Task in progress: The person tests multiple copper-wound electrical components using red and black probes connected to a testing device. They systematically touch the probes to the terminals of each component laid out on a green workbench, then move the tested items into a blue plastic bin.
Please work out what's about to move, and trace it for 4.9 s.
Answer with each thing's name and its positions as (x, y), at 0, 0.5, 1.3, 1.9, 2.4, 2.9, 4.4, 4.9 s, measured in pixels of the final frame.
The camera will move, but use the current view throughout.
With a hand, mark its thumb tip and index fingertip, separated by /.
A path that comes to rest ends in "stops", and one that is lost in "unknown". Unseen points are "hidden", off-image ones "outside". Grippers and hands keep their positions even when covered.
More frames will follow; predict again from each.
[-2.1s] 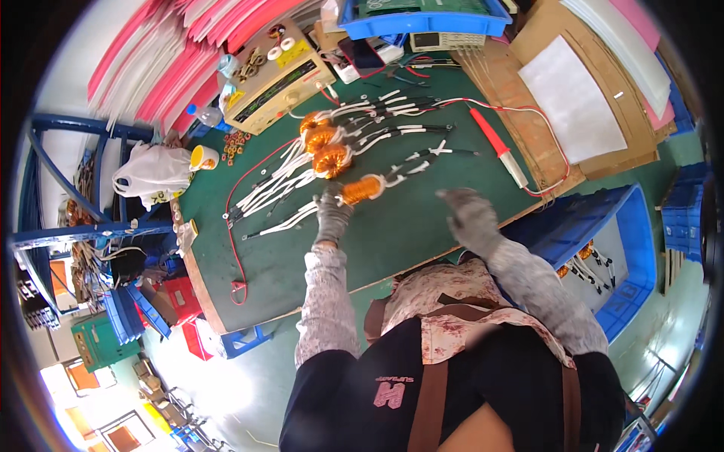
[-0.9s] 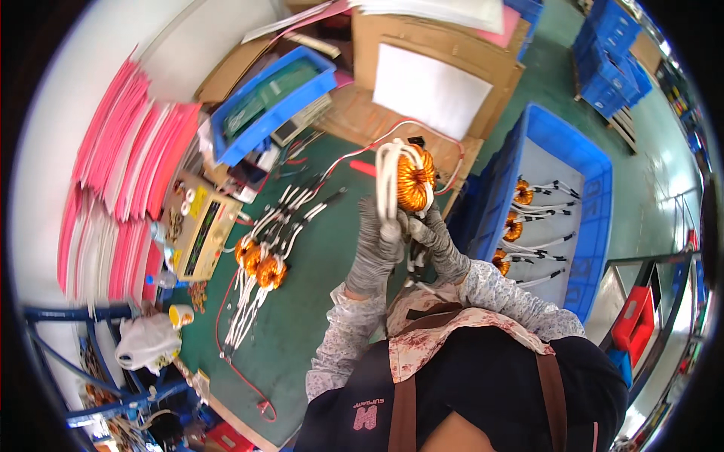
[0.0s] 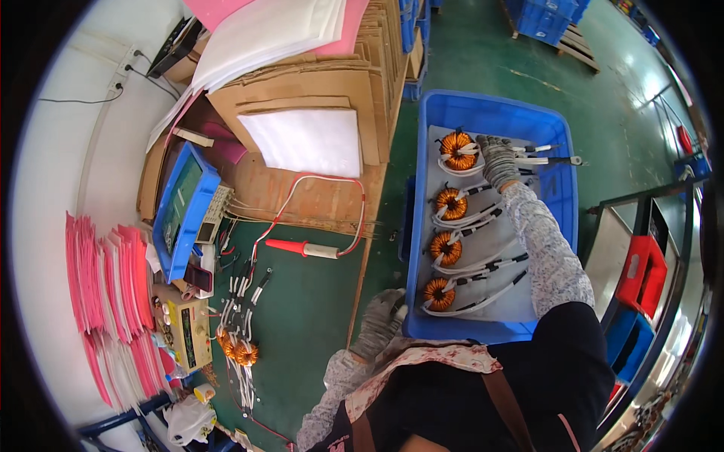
copper toroidal coil with white leads: (246, 354) (246, 354) (246, 354) (259, 369) (244, 373) (437, 343) hidden hidden
left hand: (405, 310)/(403, 293) (403, 319)/(400, 306) (271, 358)/(280, 349) (258, 374)/(260, 363) (217, 381)/(204, 356) (431, 313)/(437, 294) (375, 346)/(376, 333) (350, 346)/(349, 335)
right hand: (490, 161)/(481, 137) (467, 184)/(481, 162) (275, 333)/(278, 328) (265, 350)/(259, 346) (270, 345)/(270, 329) (412, 286)/(432, 258) (454, 250)/(458, 243) (452, 247)/(452, 240)

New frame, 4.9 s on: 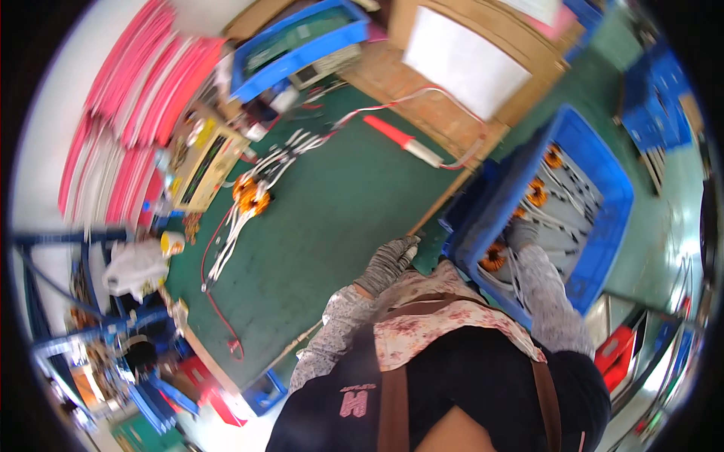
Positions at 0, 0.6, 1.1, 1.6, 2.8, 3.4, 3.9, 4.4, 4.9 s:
copper toroidal coil with white leads: (255, 199) (255, 199) (251, 215) (267, 219) (563, 276) (566, 273) hidden hidden hidden
left hand: (415, 250)/(416, 239) (251, 226)/(262, 219) (242, 237)/(249, 229) (232, 234)/(242, 210) (517, 266)/(521, 256) (450, 245)/(454, 233) (315, 221)/(318, 214) (236, 217)/(261, 210) (243, 230)/(253, 217)
right hand: (512, 229)/(513, 223) (308, 183)/(309, 185) (279, 183)/(273, 186) (314, 192)/(310, 184) (542, 249)/(548, 237) (538, 213)/(555, 210) (546, 189)/(556, 184) (331, 176)/(327, 167) (272, 169)/(272, 171)

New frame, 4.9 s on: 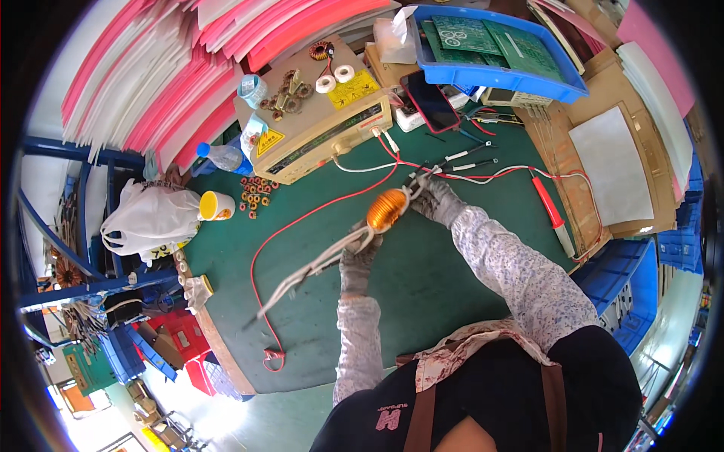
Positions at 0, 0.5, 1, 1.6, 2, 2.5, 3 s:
copper toroidal coil with white leads: (387, 209) (499, 289) (647, 316) (627, 362) (617, 340) stops
left hand: (355, 239)/(366, 222) (417, 283)/(423, 262) (623, 263)/(624, 245) (610, 344)/(620, 328) (595, 346)/(598, 338) (589, 309)/(601, 292) (595, 314)/(600, 299)
right hand: (421, 179)/(415, 179) (548, 293)/(529, 270) (636, 303)/(636, 288) (627, 323)/(633, 310) (603, 311)/(604, 303) (588, 327)/(604, 309) (588, 409)/(601, 411)

